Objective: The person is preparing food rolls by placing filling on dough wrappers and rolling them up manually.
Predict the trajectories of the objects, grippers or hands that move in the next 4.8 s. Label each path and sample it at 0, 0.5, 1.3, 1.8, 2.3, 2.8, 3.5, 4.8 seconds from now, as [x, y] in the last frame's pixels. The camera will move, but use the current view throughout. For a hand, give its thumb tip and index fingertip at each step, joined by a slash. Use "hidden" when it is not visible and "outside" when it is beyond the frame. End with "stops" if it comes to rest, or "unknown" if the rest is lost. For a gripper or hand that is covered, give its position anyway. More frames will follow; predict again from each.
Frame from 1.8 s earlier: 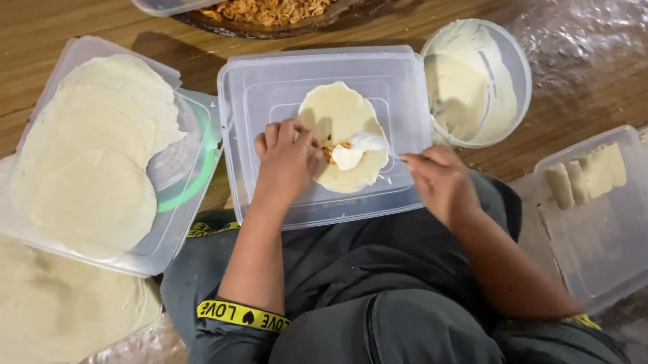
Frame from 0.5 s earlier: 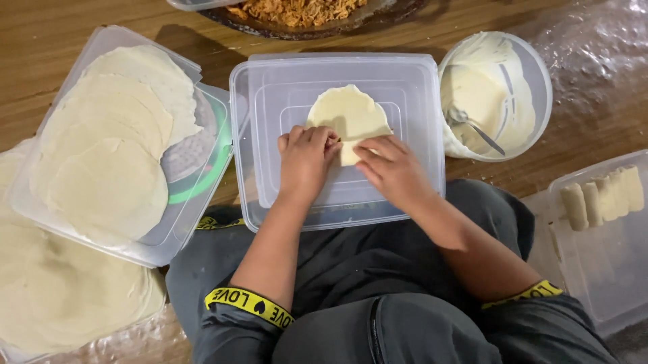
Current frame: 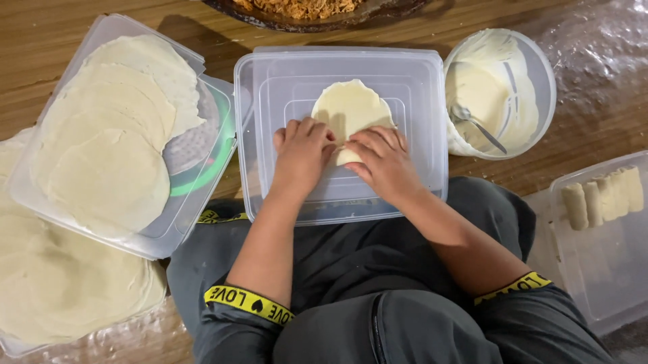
dough wrapper for a roll: [351, 123] [356, 127] [357, 123] [361, 112] [365, 102] [366, 91] [420, 177] outside
left hand: [333, 150]/[327, 147] [336, 161]/[336, 158] [351, 167]/[352, 149] [353, 129]/[346, 118] [350, 108]/[350, 101] [345, 99]/[339, 88] [365, 146]/[412, 136] [371, 225]/[361, 203]
right hand: [347, 163]/[345, 149] [400, 165]/[396, 146] [367, 161]/[365, 148] [375, 131]/[369, 121] [377, 107]/[368, 104] [381, 102]/[378, 87] [435, 151]/[422, 123] outside

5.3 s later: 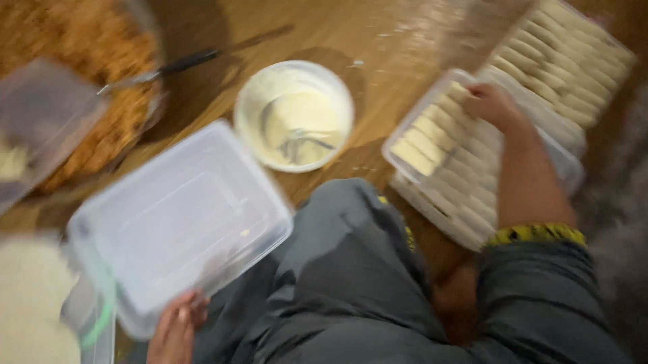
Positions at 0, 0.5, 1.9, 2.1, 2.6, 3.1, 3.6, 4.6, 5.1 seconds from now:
dough wrapper for a roll: [459, 94] hidden hidden hidden hidden [446, 105] stops
dough wrapper for a roll: outside outside outside outside [30, 356] [130, 232] [180, 229] stops
portion of orange shredded filling: hidden hidden hidden hidden hidden hidden hidden [87, 146] [177, 241]
left hand: [184, 312]/[190, 295] [43, 283]/[26, 280] outside outside outside [43, 301]/[58, 298] [177, 299]/[174, 284] [69, 264]/[69, 256] [152, 265]/[147, 261]
right hand: [469, 102]/[462, 105] [251, 148]/[230, 129] outside outside outside [113, 241]/[112, 239] [194, 278]/[182, 268] [52, 164]/[56, 157] [160, 258]/[148, 245]

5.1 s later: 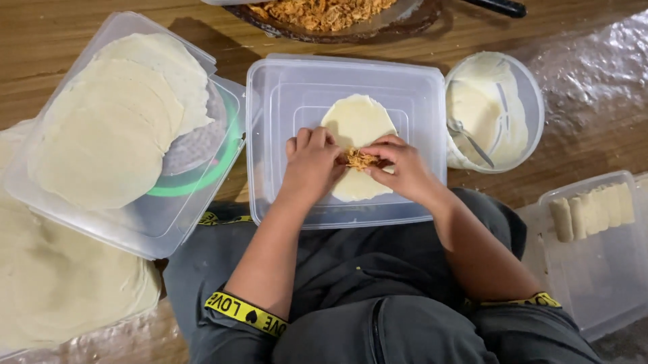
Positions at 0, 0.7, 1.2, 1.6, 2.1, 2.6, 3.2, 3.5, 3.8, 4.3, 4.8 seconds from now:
metal spoon: [470, 141] [470, 141] [470, 141] [470, 141] [469, 135] [467, 128] [463, 151] [464, 149] [460, 152] [473, 129] [478, 140]
left hand: [343, 170]/[339, 163] [339, 173]/[336, 171] [360, 150]/[354, 140] [337, 147]/[341, 137] [355, 168]/[346, 156] [359, 167]/[356, 156] [348, 172]/[342, 168] [340, 158]/[336, 153] [339, 161]/[343, 158] [335, 199]/[334, 187] [348, 184]/[340, 183]
right hand: [364, 171]/[361, 151] [387, 161]/[386, 155] [382, 96]/[385, 91] [361, 132]/[354, 131] [409, 44]/[404, 39] [468, 115]/[466, 107] [488, 159]/[489, 160] [493, 163]/[489, 160] [486, 171]/[484, 164] [495, 150]/[490, 142] [461, 146]/[461, 139]

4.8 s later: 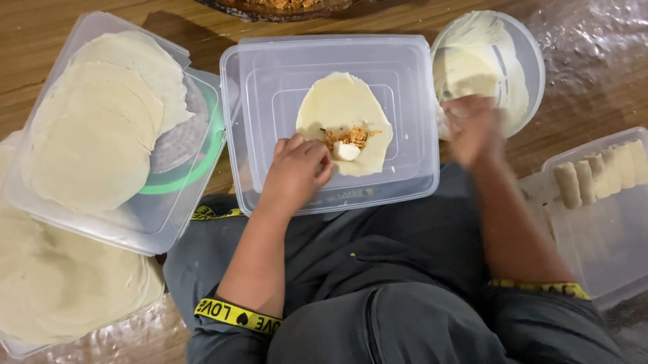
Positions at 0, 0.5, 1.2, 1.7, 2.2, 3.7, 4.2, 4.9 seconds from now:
dough wrapper for a roll: [344, 123] [343, 113] [341, 113] [348, 115] [340, 114] [342, 93] [338, 81] [394, 151]
left hand: [330, 167]/[321, 166] [319, 133]/[313, 129] [310, 160]/[300, 154] [338, 152]/[337, 149] [337, 164]/[339, 143] [325, 100]/[326, 92] [318, 82]/[311, 79] [369, 137]/[416, 115]
right hand: [449, 117]/[448, 109] [358, 149]/[352, 142] [334, 153]/[321, 146] [393, 141]/[393, 134] [355, 144]/[356, 143] [357, 95]/[346, 90] [364, 87]/[353, 68] [430, 235]/[442, 138]

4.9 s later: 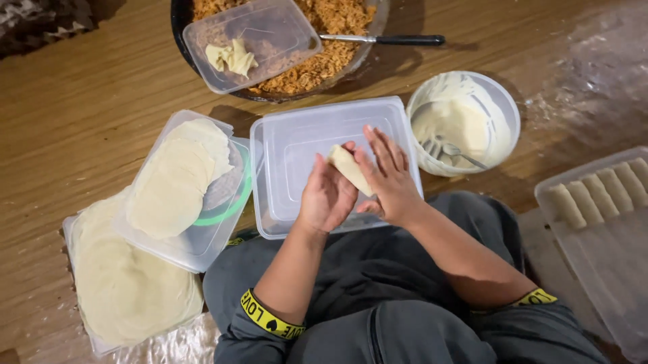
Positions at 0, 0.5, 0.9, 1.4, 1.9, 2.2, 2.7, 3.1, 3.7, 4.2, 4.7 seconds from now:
dough wrapper for a roll: [351, 170] [484, 187] outside outside hidden hidden hidden hidden hidden hidden hidden
dough wrapper for a roll: [165, 204] [165, 204] [165, 204] [165, 204] [165, 204] [165, 204] [165, 204] [160, 211] [173, 220] [200, 202] [319, 165]
left hand: [319, 157]/[352, 142] [444, 213]/[441, 182] [331, 221]/[331, 212] [294, 209]/[297, 203] [223, 177]/[216, 174] [137, 222]/[114, 233] [116, 242]/[94, 256] [119, 240]/[96, 252] [134, 243]/[128, 239] [141, 229]/[142, 226] [268, 183]/[264, 178]
right hand: [358, 216]/[355, 150] [505, 193]/[492, 175] outside outside [379, 123]/[369, 104] [167, 198]/[143, 175] [127, 223]/[119, 208] [134, 216]/[126, 206] [147, 223]/[138, 225] [181, 205]/[177, 198] [321, 154]/[321, 156]

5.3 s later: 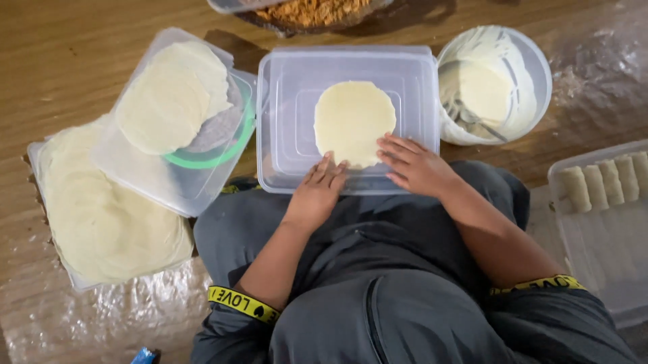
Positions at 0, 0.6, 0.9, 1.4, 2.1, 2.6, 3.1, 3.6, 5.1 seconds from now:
dough wrapper for a roll: [354, 123] [344, 126] [374, 155] [361, 139] [356, 125] stops
portion of orange shredded filling: hidden hidden hidden hidden hidden hidden outside outside [359, 124]
left hand: [343, 183]/[343, 173] [360, 121]/[347, 115] [375, 158]/[376, 157] [341, 135]/[346, 137] [348, 178]/[348, 158] [298, 86]/[296, 76] [288, 75]/[291, 68] [291, 79]/[294, 72] [346, 125]/[343, 119]
right hand: [385, 171]/[378, 156] [366, 133]/[370, 127] [391, 168]/[392, 137] [396, 128]/[410, 137] [380, 161]/[374, 144] outside outside outside [380, 122]/[379, 101]

